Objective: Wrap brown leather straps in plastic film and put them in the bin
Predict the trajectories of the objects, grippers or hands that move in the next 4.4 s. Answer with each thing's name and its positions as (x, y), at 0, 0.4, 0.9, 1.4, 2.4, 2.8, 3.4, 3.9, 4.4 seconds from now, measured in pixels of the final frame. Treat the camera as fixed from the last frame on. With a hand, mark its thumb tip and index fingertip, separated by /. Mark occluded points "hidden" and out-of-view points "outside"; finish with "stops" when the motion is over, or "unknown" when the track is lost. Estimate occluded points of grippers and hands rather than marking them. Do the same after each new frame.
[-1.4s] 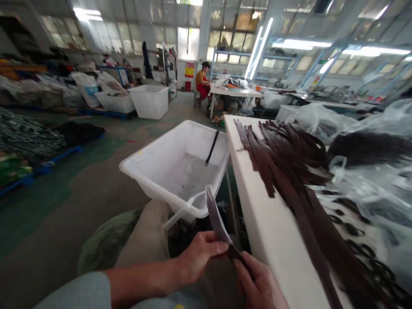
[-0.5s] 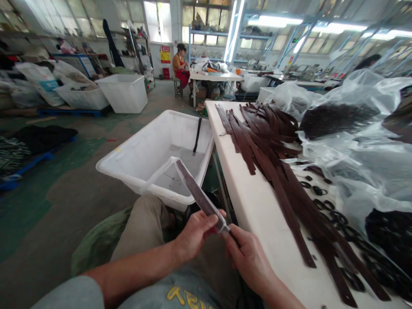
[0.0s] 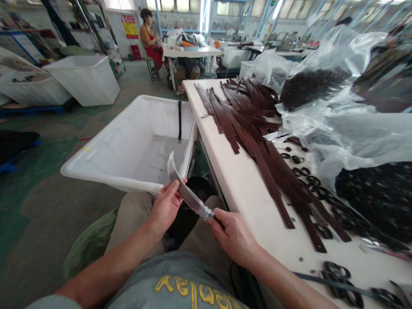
brown leather strap: (203, 210) (203, 209) (206, 205) (208, 200) (204, 199) (198, 208) (211, 206) (225, 209) (225, 209)
clear plastic film sleeve: (187, 194) (187, 191) (191, 181) (195, 176) (202, 197) (196, 206) (220, 218) hidden hidden
left hand: (181, 187)/(185, 186) (202, 208)/(203, 203) (190, 179)/(190, 186) (196, 180)/(199, 180) (182, 159)/(180, 162) (175, 163)/(176, 166) (191, 172)/(187, 180) (222, 205)/(219, 212) (226, 205)/(217, 213)
right hand: (209, 218)/(217, 232) (211, 217)/(211, 229) (210, 211)/(209, 225) (212, 209)/(214, 226) (212, 213)/(215, 229) (207, 218)/(206, 222) (213, 211)/(215, 225) (217, 209)/(216, 203) (218, 210)/(216, 205)

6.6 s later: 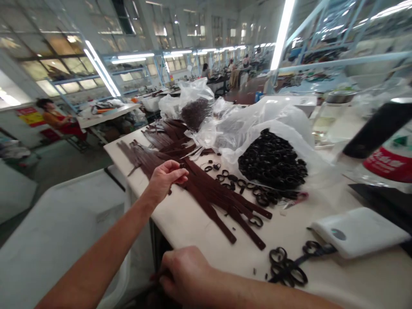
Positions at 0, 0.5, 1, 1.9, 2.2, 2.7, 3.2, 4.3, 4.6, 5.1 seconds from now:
brown leather strap: (161, 278) (170, 264) (169, 271) (155, 280) (155, 287) (154, 286) (151, 285) (137, 280) (155, 273) (112, 303)
clear plastic film sleeve: hidden hidden hidden hidden hidden hidden hidden (146, 279) (156, 273) (108, 300)
small leather keeper loop: (182, 166) (143, 260) (143, 268) (140, 280) (143, 286) (139, 286) (135, 283) hidden hidden hidden
left hand: (185, 170)/(180, 169) (139, 269)/(142, 265) (138, 272)/(144, 257) (134, 281)/(135, 273) (143, 288)/(146, 277) (138, 290)/(142, 275) (131, 285)/(136, 274) (108, 287)/(124, 257) (127, 287)/(141, 259) (64, 280)/(81, 261)
right hand: (162, 283)/(160, 282) (162, 265)/(158, 264) (161, 272)/(158, 271) (154, 290)/(163, 286) (155, 293)/(165, 294) (154, 298)/(164, 297) (153, 301)/(163, 299) (156, 304)/outside (157, 299)/(164, 307) outside

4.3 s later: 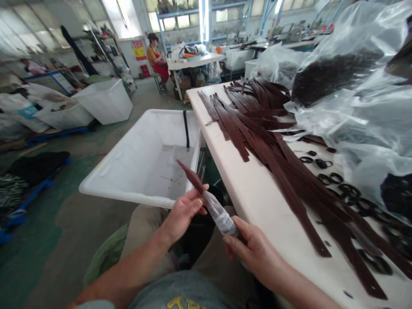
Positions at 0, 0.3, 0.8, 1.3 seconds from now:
brown leather strap: (216, 211) (225, 215) (196, 211) (136, 133)
clear plastic film sleeve: (219, 215) (226, 216) (194, 207) (137, 136)
left hand: (202, 201)/(207, 188) (212, 210)/(216, 198) (175, 176)/(180, 170) (158, 158)/(155, 153)
right hand: (225, 238)/(229, 245) (225, 234)/(228, 244) (224, 261)/(215, 246) (222, 257)/(212, 246)

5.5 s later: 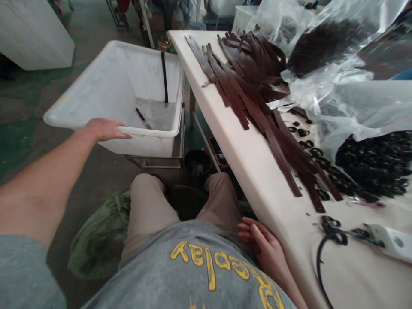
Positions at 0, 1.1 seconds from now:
white plastic bin: (122, 99) (117, 107)
left hand: (133, 135)/(123, 131) (136, 145)/(128, 148)
right hand: (253, 224)/(245, 219) (172, 116)/(174, 113)

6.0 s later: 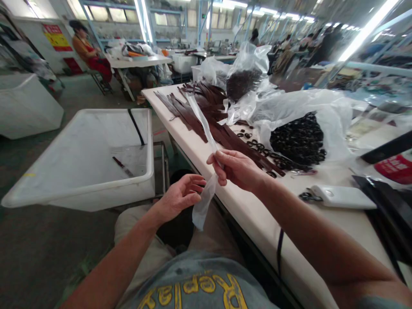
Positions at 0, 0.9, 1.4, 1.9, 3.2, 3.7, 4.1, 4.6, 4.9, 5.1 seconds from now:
clear plastic film sleeve: (213, 154) (187, 185) hidden hidden (69, 233) (100, 219) (90, 217) (98, 225) (38, 240) (98, 227)
brown leather strap: hidden hidden (235, 143) hidden (134, 236) (127, 229) (145, 224) (129, 240) (117, 242) (129, 234)
right hand: (216, 151)/(209, 163) (183, 151)/(182, 157) (223, 138)/(225, 136) unknown

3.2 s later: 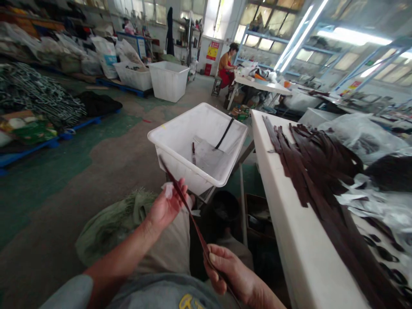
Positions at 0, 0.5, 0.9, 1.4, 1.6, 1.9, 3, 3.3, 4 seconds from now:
clear plastic film sleeve: (169, 189) (189, 198) (182, 189) (183, 200) (157, 179) (179, 199) (192, 209) (196, 211) (220, 245)
brown leather strap: (201, 239) (197, 225) (211, 236) (193, 235) (185, 226) (193, 227) (201, 225) (202, 221) (215, 233)
left hand: (171, 185)/(175, 185) (194, 196)/(194, 199) (181, 184)/(182, 187) (185, 206)/(186, 210) (167, 192)/(167, 194) (185, 217)/(190, 217) (198, 215)/(202, 213) (190, 198)/(192, 197) (217, 228)/(218, 229)
right hand: (212, 255)/(213, 266) (194, 229)/(192, 232) (211, 242)/(211, 257) (191, 231)/(190, 242) (191, 236)/(191, 249) (192, 233)/(193, 246) (206, 235)/(206, 248) (212, 237)/(211, 248) (222, 273)/(223, 283)

